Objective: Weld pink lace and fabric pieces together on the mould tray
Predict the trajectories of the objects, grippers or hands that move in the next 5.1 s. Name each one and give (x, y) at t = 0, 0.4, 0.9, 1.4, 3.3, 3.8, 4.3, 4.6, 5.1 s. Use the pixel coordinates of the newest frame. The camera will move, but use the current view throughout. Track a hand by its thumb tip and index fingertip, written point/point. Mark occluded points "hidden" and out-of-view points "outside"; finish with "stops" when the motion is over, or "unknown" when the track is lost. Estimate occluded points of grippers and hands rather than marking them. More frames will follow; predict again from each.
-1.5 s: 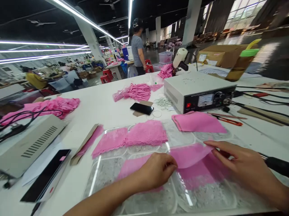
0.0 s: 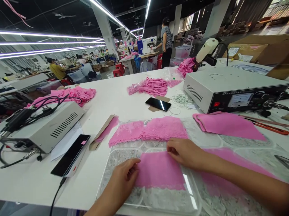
black handheld ultrasonic welding tool: (284, 161) (284, 161) (284, 161) (284, 161) (284, 161) outside hidden hidden hidden
sheer pink fabric piece: (158, 170) (158, 168) (161, 158) stops
sheer pink fabric piece: (233, 171) (233, 171) (229, 167) (229, 167) (225, 165) (227, 169) stops
left hand: (137, 169)/(142, 164) (140, 167)/(146, 162) (206, 175)/(207, 180) (204, 172)/(209, 179) (233, 184)/(234, 179) (262, 181)/(274, 178) (263, 183)/(265, 180) (268, 186)/(269, 183) (259, 186)/(264, 183)
right hand: (174, 150)/(173, 155) (213, 163)/(212, 172) (272, 178)/(263, 176) (282, 176)/(279, 181) outside/(278, 178) unknown

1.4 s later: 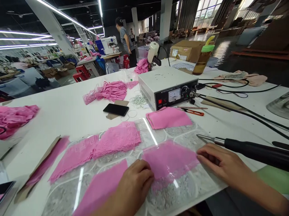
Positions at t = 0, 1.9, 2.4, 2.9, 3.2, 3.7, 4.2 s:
black handheld ultrasonic welding tool: (257, 152) (257, 152) (273, 160) outside (278, 164) (274, 158) (278, 170)
left hand: (152, 175)/(156, 180) (166, 181)/(170, 174) (184, 169)/(192, 161) (187, 168)/(190, 164) (189, 171)/(191, 166) (186, 172)/(190, 167) (187, 172)/(188, 168)
right hand: (199, 155)/(200, 158) (208, 158)/(197, 158) unknown

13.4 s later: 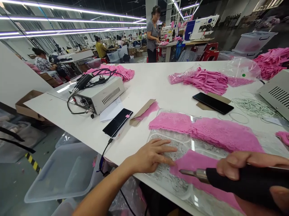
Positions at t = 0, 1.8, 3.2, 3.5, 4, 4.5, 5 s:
black handheld ultrasonic welding tool: (248, 182) hidden outside outside outside (288, 153) (280, 151)
left hand: (156, 157)/(173, 165) (156, 160)/(172, 169) (187, 153)/(188, 153) (185, 155)/(194, 155) (185, 158)/(191, 154) stops

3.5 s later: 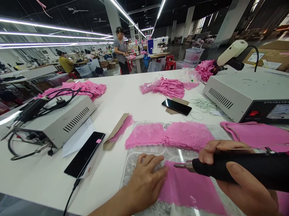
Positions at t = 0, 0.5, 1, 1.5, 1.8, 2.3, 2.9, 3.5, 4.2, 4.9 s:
black handheld ultrasonic welding tool: (242, 169) (226, 159) (224, 158) (219, 157) (218, 158) (210, 165) (206, 168) (204, 175) (270, 162) (257, 159)
left hand: (163, 173)/(171, 169) (163, 176)/(168, 169) (163, 175)/(169, 167) (163, 175)/(168, 167) (159, 176)/(168, 168) (149, 202)/(155, 188) (145, 202)/(156, 190) (145, 204)/(156, 192) (146, 193)/(156, 187) (165, 184)/(173, 172)
right hand: (226, 158)/(220, 151) (204, 150)/(201, 145) (205, 150)/(203, 144) (203, 150)/(202, 146) (201, 150)/(202, 147) (201, 157)/(200, 152) (200, 160)/(200, 155) (199, 167)/(196, 161) (254, 148)/(249, 144) (230, 150)/(228, 146)

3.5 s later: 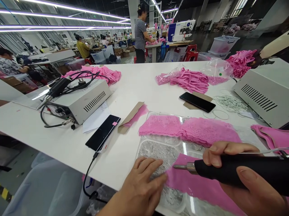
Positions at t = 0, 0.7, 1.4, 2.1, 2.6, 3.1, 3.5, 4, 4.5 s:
black handheld ultrasonic welding tool: (242, 171) outside outside outside outside outside outside outside outside
left hand: (157, 184)/(169, 177) (158, 176)/(168, 173) (177, 172)/(187, 163) (176, 171)/(185, 162) (177, 172)/(187, 162) (174, 170)/(185, 161) (173, 170)/(184, 161) (174, 170)/(183, 160) (218, 207)/(223, 205)
right hand: (238, 162)/(230, 156) outside (280, 152)/(278, 147) (278, 153)/(277, 150) outside outside outside outside outside

